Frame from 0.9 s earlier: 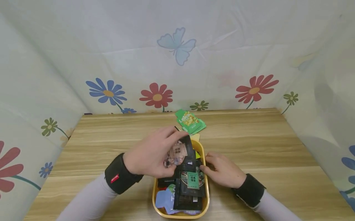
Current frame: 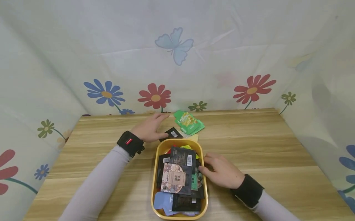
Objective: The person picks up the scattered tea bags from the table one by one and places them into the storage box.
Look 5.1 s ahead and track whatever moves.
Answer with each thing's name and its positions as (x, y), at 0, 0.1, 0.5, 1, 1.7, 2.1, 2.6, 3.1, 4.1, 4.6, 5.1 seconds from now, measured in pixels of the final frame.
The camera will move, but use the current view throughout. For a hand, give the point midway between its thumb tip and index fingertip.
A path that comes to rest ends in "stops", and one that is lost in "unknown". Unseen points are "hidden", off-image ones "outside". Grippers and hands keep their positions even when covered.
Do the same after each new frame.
black tea bag with barcode: (171, 134) (171, 134) (171, 134) (171, 132) (161, 132) (158, 128) (172, 157) (184, 174) stops
left hand: (172, 125) (172, 127) (176, 133) (176, 133) (165, 130) (162, 128) (178, 153) (176, 159) (163, 155) stops
right hand: (202, 165) (201, 165) (201, 165) (201, 165) (201, 165) (201, 165) (201, 165) (201, 165) (198, 134) (188, 126) (193, 126)

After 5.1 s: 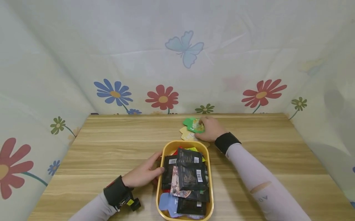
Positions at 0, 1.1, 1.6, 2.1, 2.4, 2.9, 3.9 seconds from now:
green tea pouch with yellow fruit print: (195, 125) (184, 153) stops
light green tea pouch: hidden (196, 128) (199, 126) (205, 125) (207, 126) (204, 124) (187, 173)
right hand: (199, 128) (192, 129) (202, 128) (208, 129) (212, 128) (207, 127) (200, 130)

